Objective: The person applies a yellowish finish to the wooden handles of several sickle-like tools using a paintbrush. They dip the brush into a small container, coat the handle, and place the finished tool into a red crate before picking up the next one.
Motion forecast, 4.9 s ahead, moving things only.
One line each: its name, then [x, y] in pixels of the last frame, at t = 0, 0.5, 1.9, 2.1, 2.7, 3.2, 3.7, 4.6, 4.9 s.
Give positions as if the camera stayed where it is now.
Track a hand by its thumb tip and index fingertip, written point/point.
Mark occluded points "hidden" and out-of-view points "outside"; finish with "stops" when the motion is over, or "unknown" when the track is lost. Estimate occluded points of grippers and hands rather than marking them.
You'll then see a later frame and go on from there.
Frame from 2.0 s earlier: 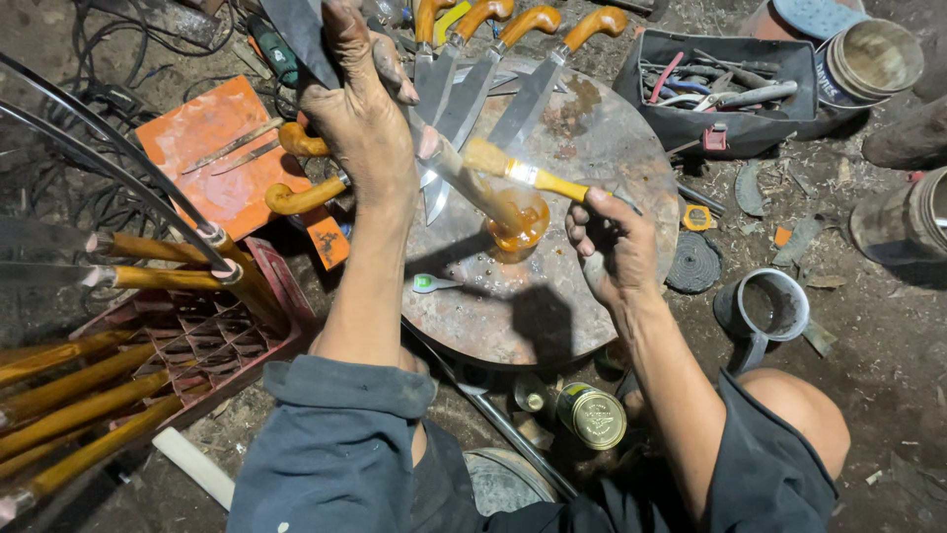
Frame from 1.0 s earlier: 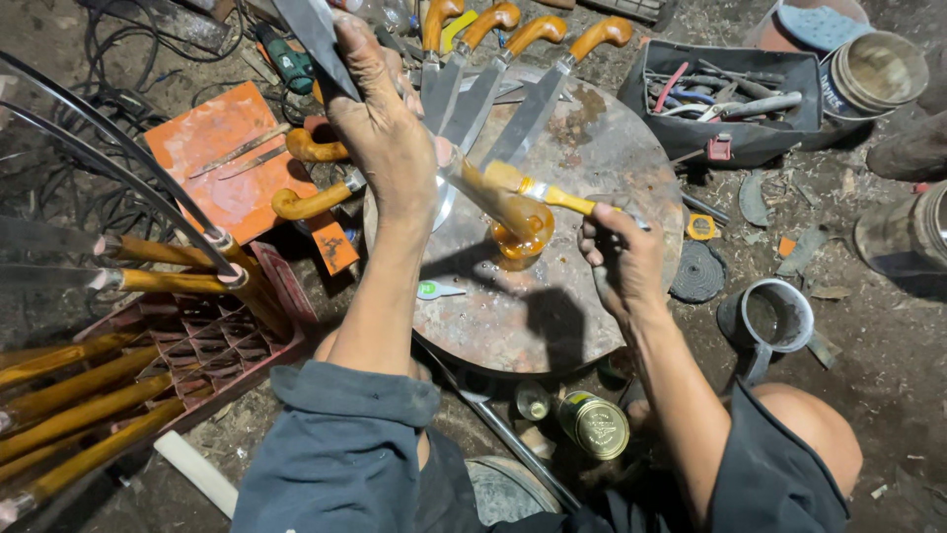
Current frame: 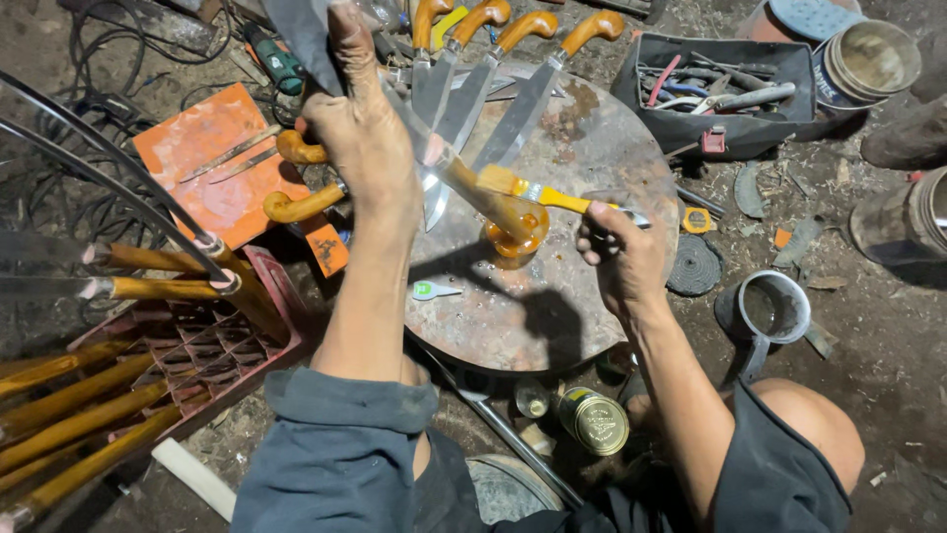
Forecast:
sickle with wooden handle: [417, 133] [407, 141] [409, 149] [414, 145] [430, 149] [421, 146] [429, 146] [441, 152] [432, 155]
yellow-handled paintbrush: [553, 197] [557, 218] [563, 232] [556, 232] [548, 189] [553, 195] [550, 196] [555, 189] [561, 223]
left hand: [350, 36]/[372, 113] [369, 26]/[258, 8] [345, 51]/[248, 40] [352, 40]/[262, 17] [379, 41]/[320, 18] [379, 39]/[322, 14] [398, 36]/[276, 21] [391, 37]/[281, 31] [369, 53]/[293, 39]
right hand: [600, 210]/[594, 209] [572, 223]/[575, 219] [583, 231]/[583, 234] [571, 233]/[574, 232] [598, 201]/[586, 203] [601, 205]/[593, 205] [598, 206]/[587, 206] [606, 208]/[598, 204] [588, 223]/[589, 221]

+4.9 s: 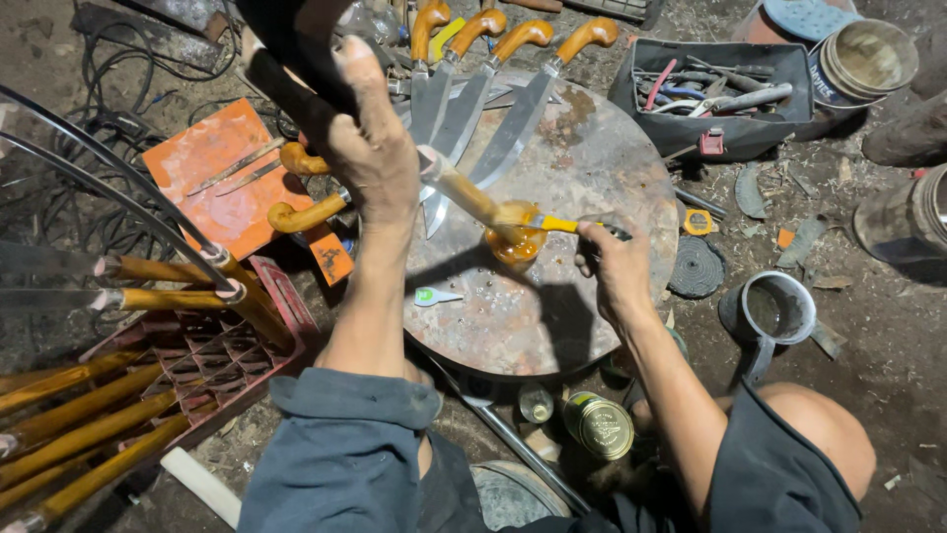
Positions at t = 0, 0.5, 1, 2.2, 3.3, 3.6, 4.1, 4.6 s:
sickle with wooden handle: [423, 160] [423, 164] [425, 162] [428, 171] [406, 147] [404, 151] [407, 150] [339, 141]
yellow-handled paintbrush: [556, 224] [537, 234] [545, 216] [524, 211] [556, 229] [538, 194] [551, 223] [554, 234]
left hand: [356, 63]/[282, 51] [341, 89]/[310, 41] [345, 100]/[308, 49] [335, 79]/[295, 52] [295, 53]/[357, 71] [292, 55]/[348, 68] [340, 33]/[347, 15] [188, 25]/[230, 66]
right hand: [583, 223]/[585, 221] [540, 239]/[544, 230] [566, 217]/[564, 217] [567, 223]/[564, 214] [578, 228]/[577, 230] [591, 207]/[582, 205] [583, 219]/[581, 220] [579, 233]/[580, 233]

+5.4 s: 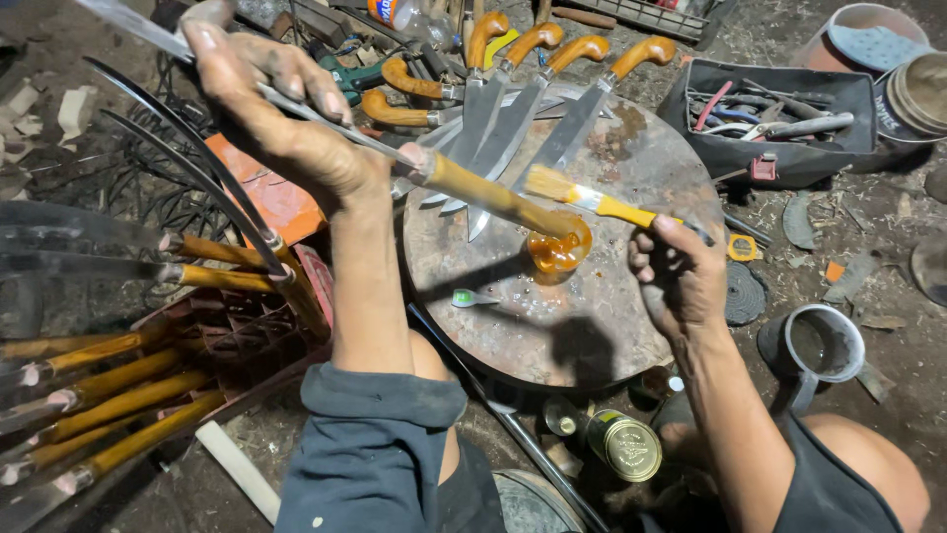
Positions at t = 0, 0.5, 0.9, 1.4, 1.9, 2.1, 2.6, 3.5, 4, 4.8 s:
sickle with wooden handle: [377, 148] [405, 147] [363, 139] [347, 149] [389, 145] [407, 144] [388, 138] [428, 144] [449, 145] [322, 157]
yellow-handled paintbrush: [610, 207] [580, 218] [622, 242] [631, 228] [598, 199] [577, 197] [608, 234] [581, 212] [594, 187] [658, 239]
left hand: [200, 60]/[259, 31] [210, 51]/[280, 23] [135, 75]/[246, 86] [91, 93]/[216, 99] [197, 66]/[284, 55] [216, 59]/[310, 59] [181, 99]/[181, 17] [267, 64]/[367, 62] [320, 59]/[412, 70] [73, 107]/[137, 66]
right hand: [665, 220]/[660, 221] [629, 228]/[625, 227] [651, 247]/[658, 241] [661, 238]/[659, 235] [657, 218]/[649, 220] [637, 212]/[625, 214] [650, 242]/[649, 241] [648, 214]/[653, 216] [654, 204]/[655, 201] [700, 238]/[698, 238]

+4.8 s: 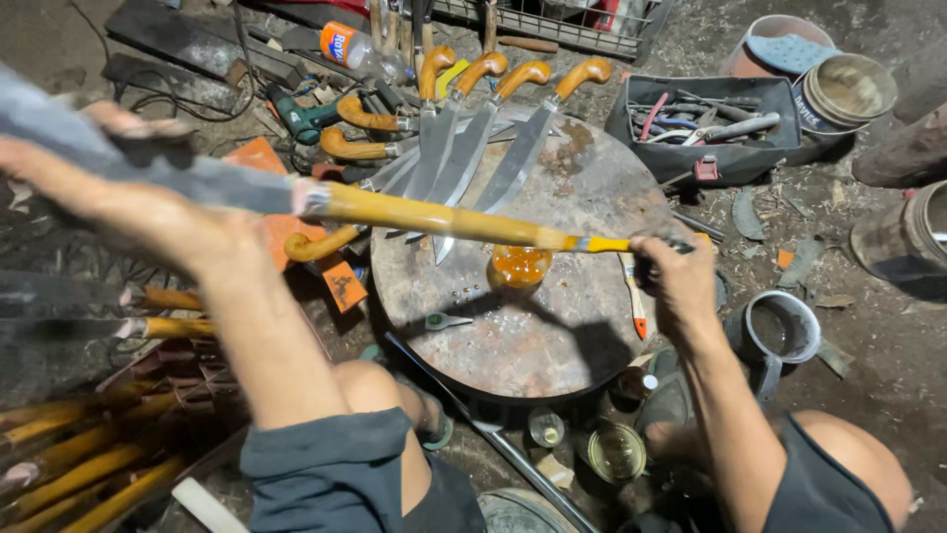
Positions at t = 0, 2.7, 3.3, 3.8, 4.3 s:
sickle with wooden handle: [266, 192] hidden hidden [36, 405] [36, 405]
yellow-handled paintbrush: [601, 244] [568, 240] stops
right hand: [639, 240]/[638, 240] [629, 226]/[626, 237] [634, 229]/[630, 237] [622, 236]/[617, 243] [649, 233]/[642, 237]

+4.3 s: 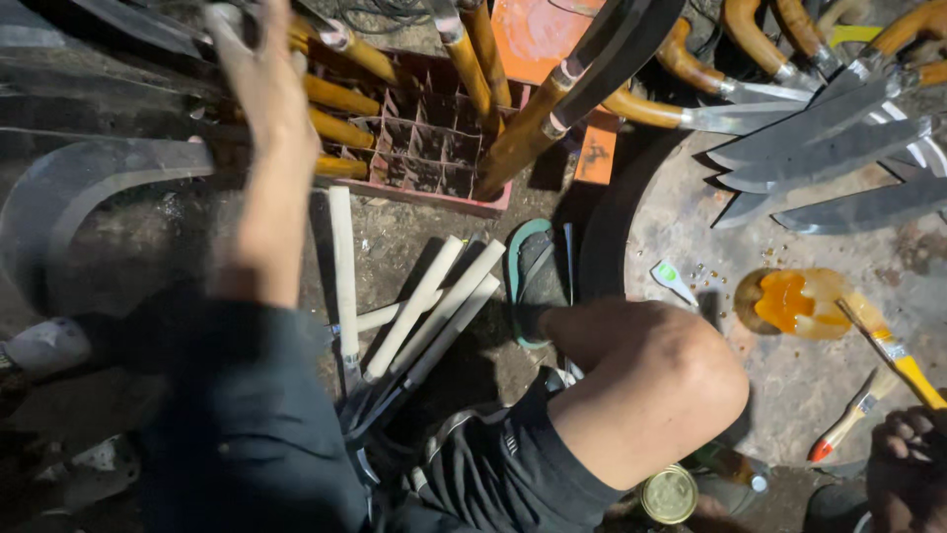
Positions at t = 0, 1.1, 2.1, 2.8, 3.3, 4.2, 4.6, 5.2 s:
sickle with wooden handle: [368, 382] [400, 359] outside hidden outside outside outside outside
left hand: [270, 3]/outside [397, 361]/[398, 330] [697, 399]/[736, 340] outside outside outside outside outside
right hand: outside/[939, 436] [885, 365]/[935, 372] outside/[924, 522] outside/[707, 502] outside [824, 447]/[884, 445] [874, 364]/[879, 365] [867, 363]/[871, 367]

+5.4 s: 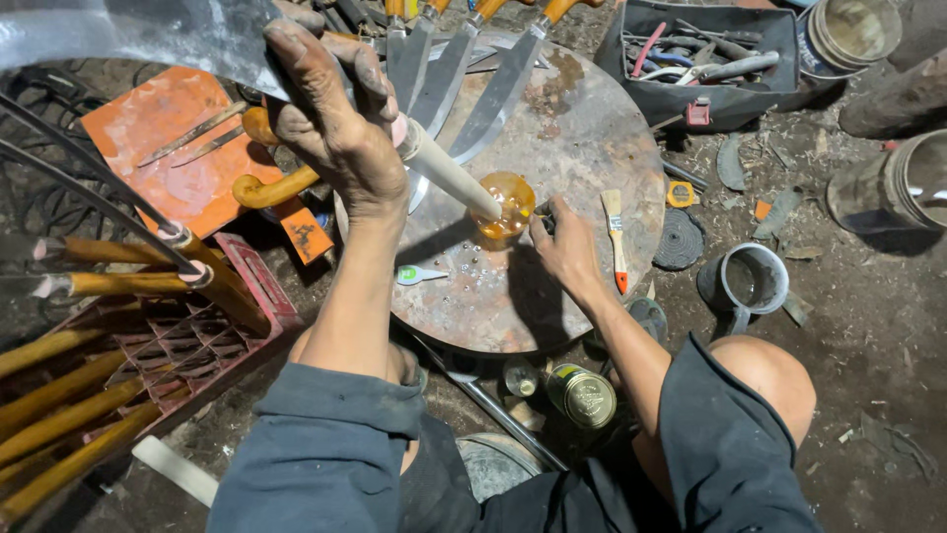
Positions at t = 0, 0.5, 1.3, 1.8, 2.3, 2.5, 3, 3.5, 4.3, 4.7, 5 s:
yellow-handled paintbrush: [530, 216] [528, 210] [536, 206] [529, 210] [531, 194] [538, 176] [546, 213] [525, 215] [529, 168] [516, 183] [528, 161]
sickle with wooden handle: [391, 124] [382, 115] [341, 90] [378, 93] [379, 94] [378, 93] [370, 94] [381, 107] [390, 94] stops
left hand: [285, 46]/[354, 70] [270, 36]/[351, 69] [223, 11]/[271, 0] [269, 4]/[336, 39] [281, 1]/[341, 25] outside/[349, 43] outside/[306, 9] outside/[341, 16] outside outside [315, 1]/outside
right hand: [534, 216]/[543, 214] [543, 208]/[545, 214] [562, 203]/[561, 208] [539, 215]/[546, 209] [565, 193]/[565, 196] [581, 189]/[572, 189] [563, 205]/[567, 208] [530, 214]/[535, 206] [579, 184]/[569, 180] [554, 193]/[553, 187] [580, 183]/[572, 177]

